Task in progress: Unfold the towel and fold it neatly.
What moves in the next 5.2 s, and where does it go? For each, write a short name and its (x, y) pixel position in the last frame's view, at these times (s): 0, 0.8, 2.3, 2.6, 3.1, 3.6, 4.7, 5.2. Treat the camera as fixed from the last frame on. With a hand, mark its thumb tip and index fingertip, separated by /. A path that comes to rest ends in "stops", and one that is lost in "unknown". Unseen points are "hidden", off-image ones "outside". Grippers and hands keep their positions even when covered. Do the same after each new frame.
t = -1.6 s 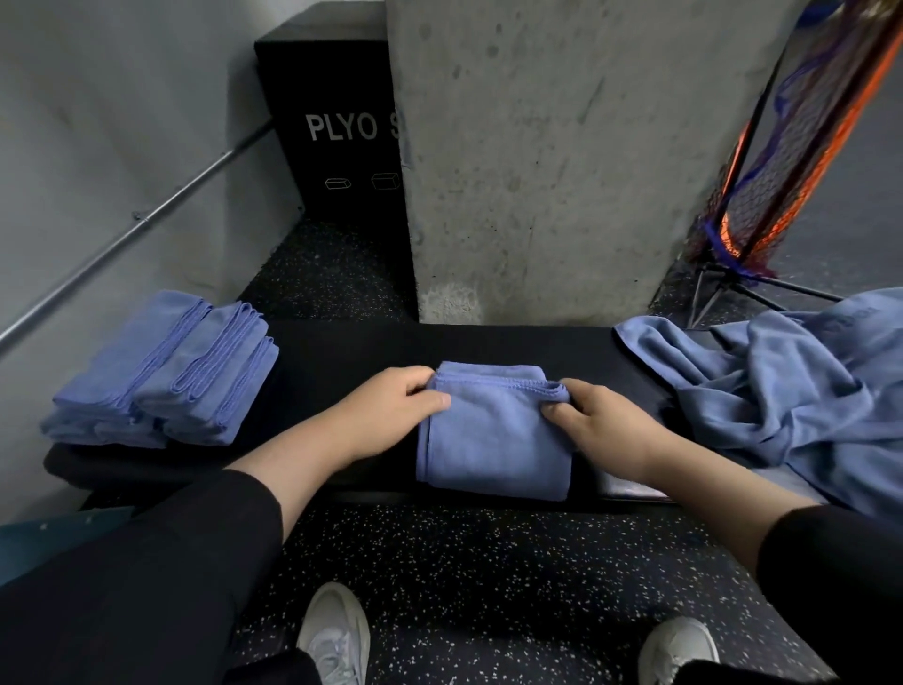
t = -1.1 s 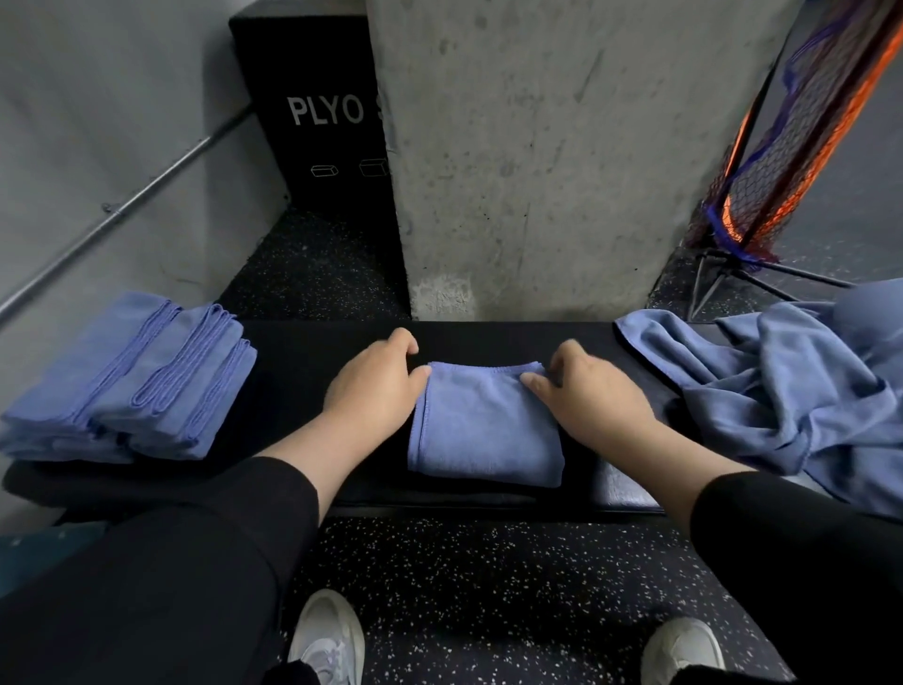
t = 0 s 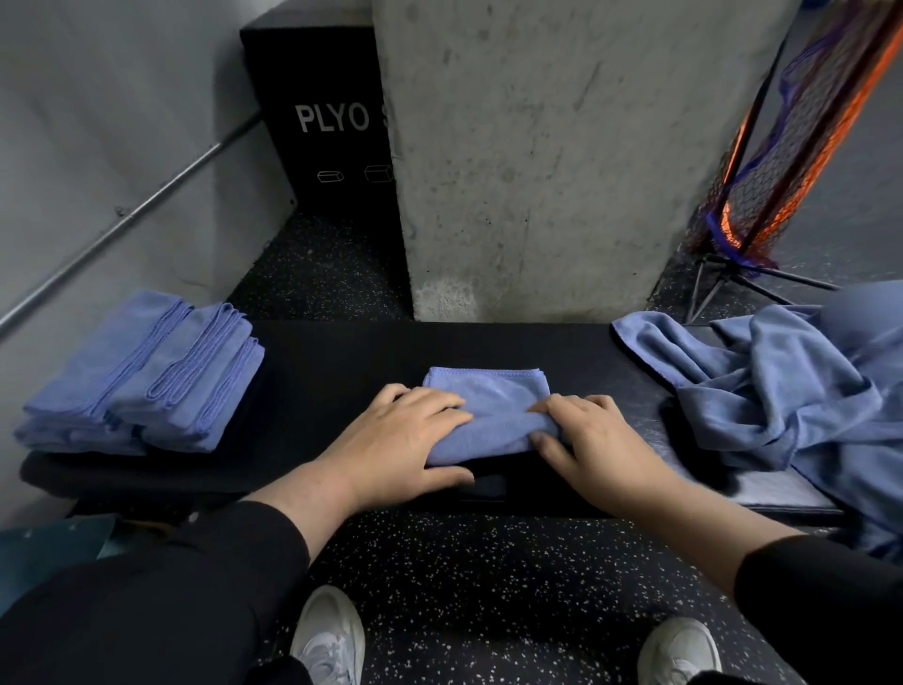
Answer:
blue microfiber towel: (488, 415) (493, 403) (304, 364) (175, 318) (163, 335) (179, 345) (162, 318) (283, 379)
left hand: (475, 470)/(471, 419) (470, 397)/(469, 387) (265, 379)/(254, 393) (135, 344)/(112, 369) (106, 351)/(87, 350) (164, 359)/(147, 347) (123, 332)/(117, 324) (142, 344)/(147, 338)
right hand: (535, 431)/(533, 421) (528, 399)/(520, 384) (330, 325)/(341, 329) (208, 271)/(221, 281) (174, 293)/(206, 278) (176, 321)/(188, 292) (164, 287)/(191, 261) (274, 331)/(289, 318)

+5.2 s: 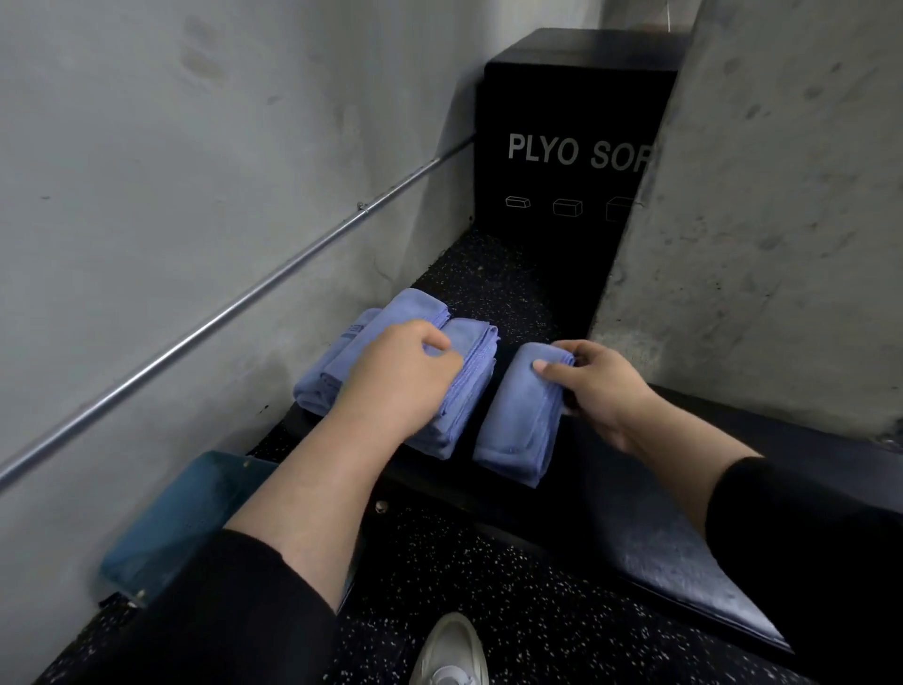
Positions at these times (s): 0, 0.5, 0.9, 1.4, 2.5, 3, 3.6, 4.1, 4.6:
blue microfiber towel: (525, 411) (495, 422) (524, 408) stops
left hand: (457, 355)/(456, 348) (445, 323)/(459, 326) (658, 368)/(661, 376) outside (854, 416)/(838, 449) (826, 387)/(799, 358) (852, 452)/(798, 437) (866, 446)/(883, 445) (788, 415)/(742, 418)
right hand: (536, 363)/(543, 352) (506, 370)/(534, 355) (682, 403)/(681, 388) outside outside/(899, 437) outside/(890, 431) outside (872, 483)/(860, 431) outside

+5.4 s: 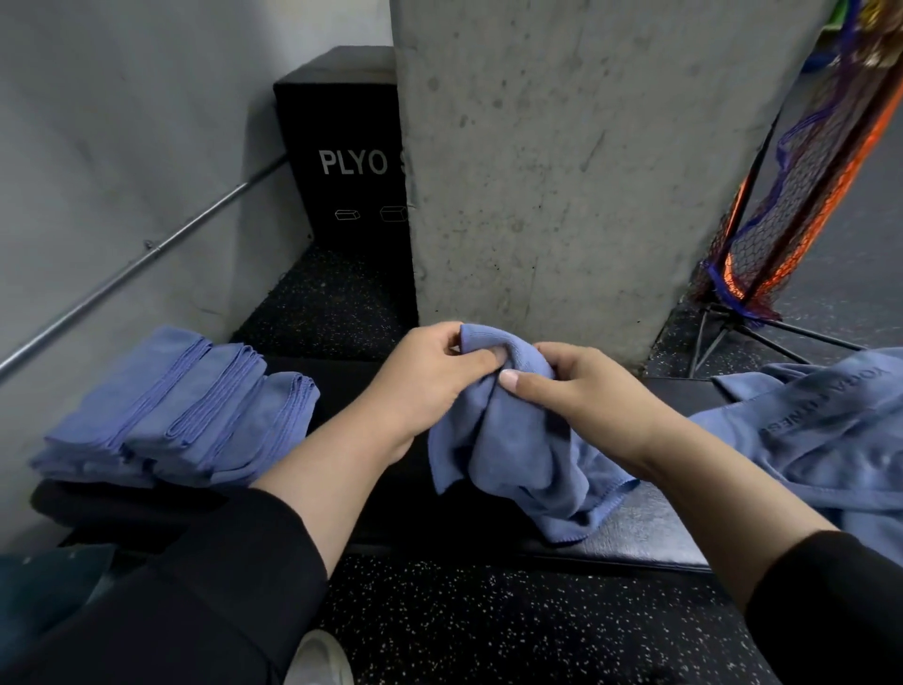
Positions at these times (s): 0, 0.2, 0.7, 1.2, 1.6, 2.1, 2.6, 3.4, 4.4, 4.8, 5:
blue microfiber towel: (518, 441) (532, 424) (528, 409) (502, 440) (507, 400) (519, 446) (511, 422) (486, 418) (493, 395) (485, 394) (503, 423)
left hand: (503, 352)/(508, 350) (506, 384)/(492, 388) (459, 400)/(419, 400) (368, 333)/(395, 350) (417, 302)/(402, 298) (467, 413)/(465, 430) (444, 325)/(463, 338) (455, 338)/(475, 359) (428, 335)/(451, 348) (377, 324)/(395, 335) (419, 353)/(439, 370)
right hand: (499, 376)/(505, 386) (542, 331)/(538, 349) (598, 332)/(600, 343) (620, 387)/(636, 366) (586, 320)/(605, 309) (556, 416)/(583, 431) (540, 377)/(527, 387) (568, 333)/(568, 351) (563, 351)/(546, 357) (571, 354)/(550, 363) (583, 344)/(568, 356)

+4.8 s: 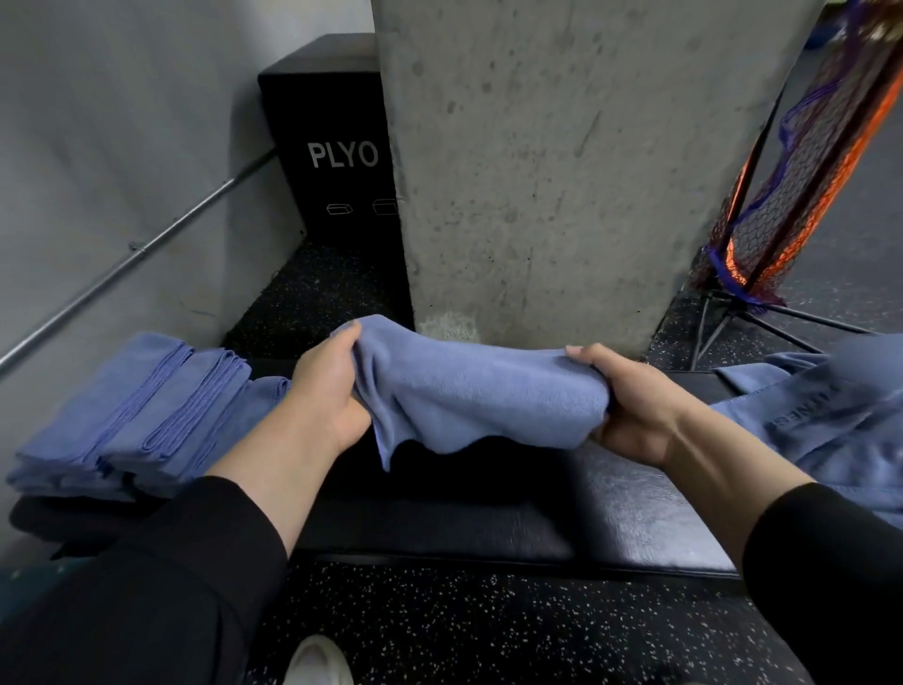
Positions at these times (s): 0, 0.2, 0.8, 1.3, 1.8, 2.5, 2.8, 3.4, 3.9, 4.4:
blue microfiber towel: (477, 395) (497, 425) (495, 406) (499, 435) (488, 455) (487, 459) (483, 448) (483, 523) (478, 456) (492, 482)
left hand: (362, 325)/(382, 335) (406, 355)/(429, 371) (408, 370)/(421, 354) (385, 403)/(385, 359) (382, 473)/(381, 431) (381, 517)/(384, 513) (391, 487)/(375, 496) (391, 547)/(382, 573) (368, 379)/(359, 405) (389, 418)/(375, 438)
right hand: (566, 351)/(545, 361) (578, 341)/(563, 354) (572, 384)/(559, 386) (586, 410)/(578, 405) (598, 486)/(592, 472) (603, 536)/(602, 527) (608, 483)/(615, 494) (633, 593)/(607, 580) (576, 380)/(589, 405) (579, 417)/(601, 447)

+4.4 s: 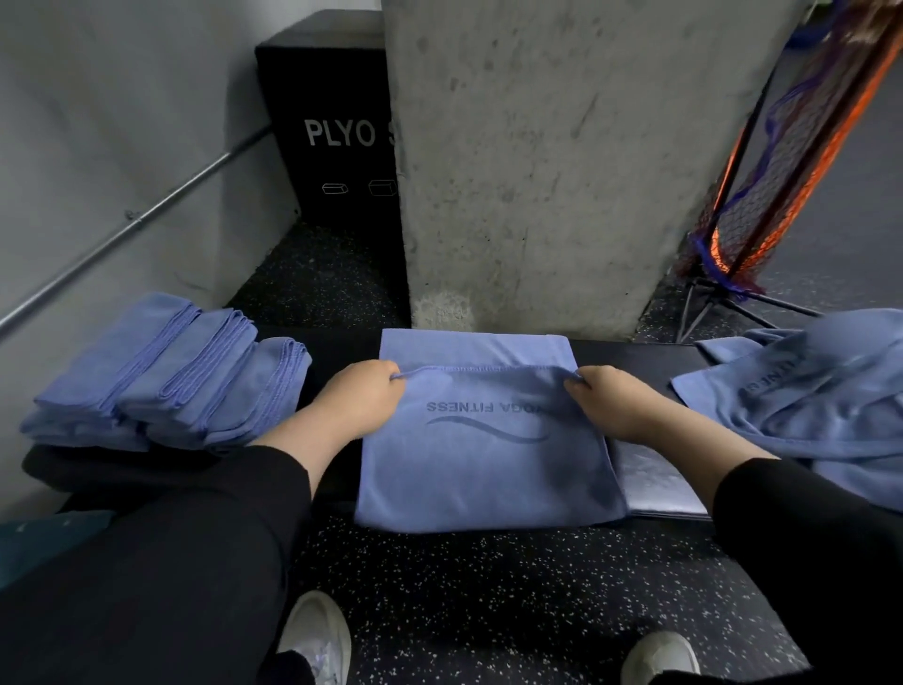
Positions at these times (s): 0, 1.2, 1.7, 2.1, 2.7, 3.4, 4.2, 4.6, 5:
blue microfiber towel: (488, 435) (501, 460) (492, 451) (488, 445) (490, 438) (522, 294) (533, 341) (519, 372) (514, 422)
left hand: (392, 376)/(379, 394) (404, 374)/(394, 396) (400, 358)/(389, 382) (415, 347)/(400, 355) (423, 341)/(411, 345) (332, 195)/(347, 200) (341, 232)/(358, 244) (356, 227)/(367, 205) (441, 404)/(442, 379)
right hand: (570, 377)/(589, 404) (569, 391)/(585, 415) (594, 370)/(602, 397) (592, 369)/(600, 378) (587, 368)/(601, 365) (699, 222)/(745, 228) (751, 242)/(755, 243) (674, 208)/(674, 213) (559, 393)/(566, 370)

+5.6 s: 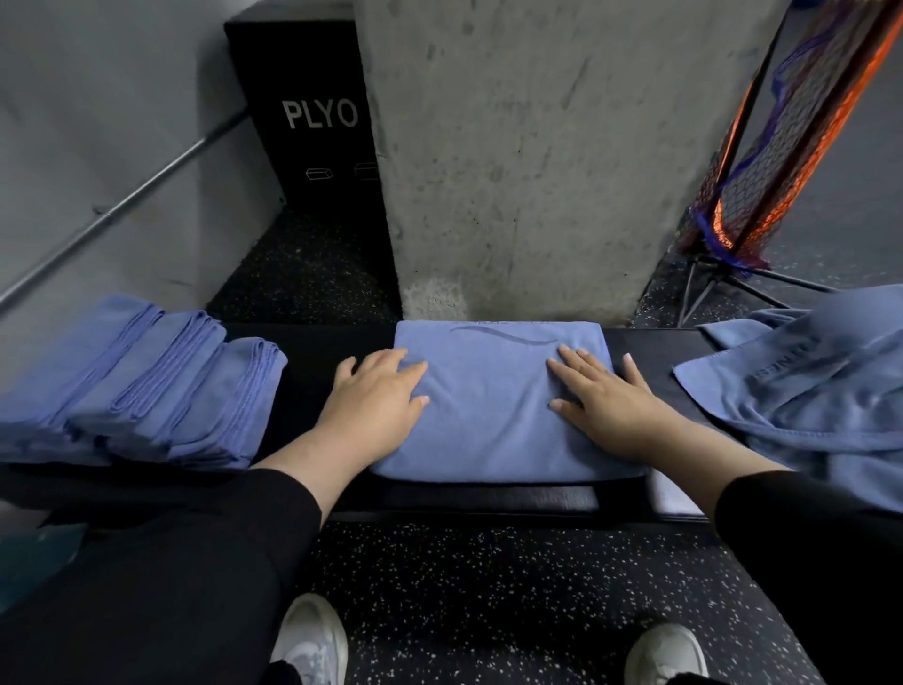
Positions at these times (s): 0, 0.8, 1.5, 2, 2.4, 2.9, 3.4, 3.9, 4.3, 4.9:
blue microfiber towel: (501, 401) (498, 389) (497, 398) (504, 434) (498, 412) (487, 413) (483, 407) (482, 405) (486, 404) (496, 435)
left hand: (427, 391)/(425, 358) (499, 446)/(490, 437) (390, 424)/(375, 442) (374, 401)/(367, 422) (386, 359)/(375, 368) (413, 387)/(421, 371) (420, 460)/(433, 445) (414, 462)/(429, 433) (457, 500)/(468, 452) (444, 445)/(431, 459)
right hand: (553, 400)/(552, 358) (560, 422)/(567, 423) (638, 437)/(646, 447) (610, 380)/(637, 403) (586, 358)/(611, 370) (524, 408)/(540, 409) (495, 375)/(476, 354) (525, 458)/(504, 432) (522, 509)/(509, 483) (552, 423)/(561, 442)

